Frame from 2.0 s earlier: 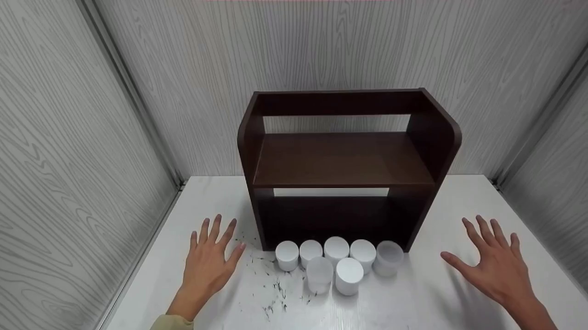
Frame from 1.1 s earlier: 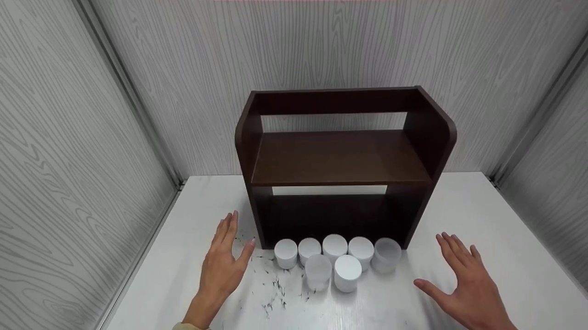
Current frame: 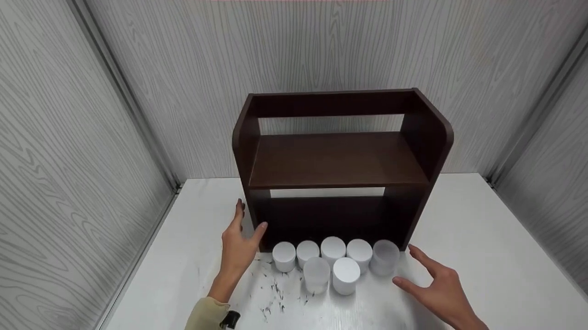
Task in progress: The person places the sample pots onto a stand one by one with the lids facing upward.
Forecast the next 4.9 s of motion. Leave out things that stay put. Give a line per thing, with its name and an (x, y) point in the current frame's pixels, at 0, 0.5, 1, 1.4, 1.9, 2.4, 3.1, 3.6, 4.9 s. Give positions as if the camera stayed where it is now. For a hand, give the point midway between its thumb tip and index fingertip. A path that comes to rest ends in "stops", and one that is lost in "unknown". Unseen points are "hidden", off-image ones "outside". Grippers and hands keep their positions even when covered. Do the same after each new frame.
left hand: (249, 207) (253, 201) (253, 198) (252, 198) (254, 198) (255, 199) stops
right hand: (397, 256) (397, 248) (394, 244) (392, 244) (386, 245) (384, 246) (384, 246) (385, 248) (390, 246)

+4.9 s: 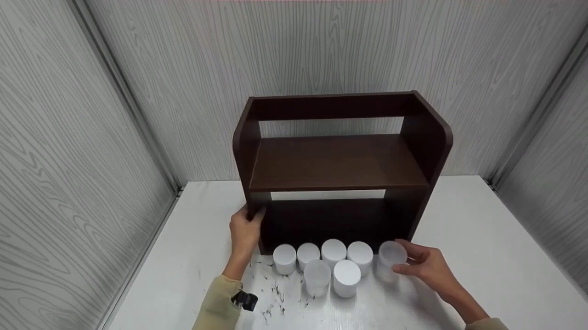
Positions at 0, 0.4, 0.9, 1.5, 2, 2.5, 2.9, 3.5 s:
translucent plastic sample pot: (391, 259) (393, 254) (388, 248) (378, 232) (364, 215) (350, 191) (338, 173) (322, 155)
right hand: (390, 248) (391, 244) (387, 238) (376, 222) (362, 204) (347, 181) (336, 162) (319, 140)

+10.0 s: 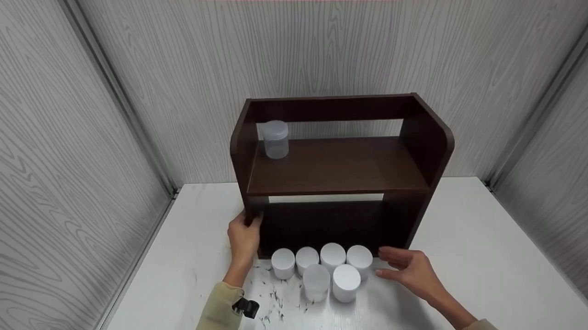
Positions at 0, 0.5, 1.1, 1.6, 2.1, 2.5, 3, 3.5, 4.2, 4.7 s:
right hand: (373, 254) (369, 252) (364, 251) (361, 251) (359, 252) (357, 253) (358, 252) stops

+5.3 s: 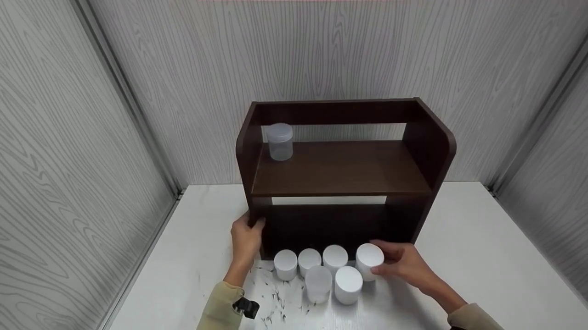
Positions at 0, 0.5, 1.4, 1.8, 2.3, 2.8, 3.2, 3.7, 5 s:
white plastic sample pot: (369, 261) (371, 258) (372, 253) (368, 249) (362, 245) (357, 239) (348, 233) (340, 212) (319, 156)
right hand: (366, 251) (368, 248) (370, 243) (366, 238) (361, 236) (354, 229) (346, 222) (338, 201) (316, 142)

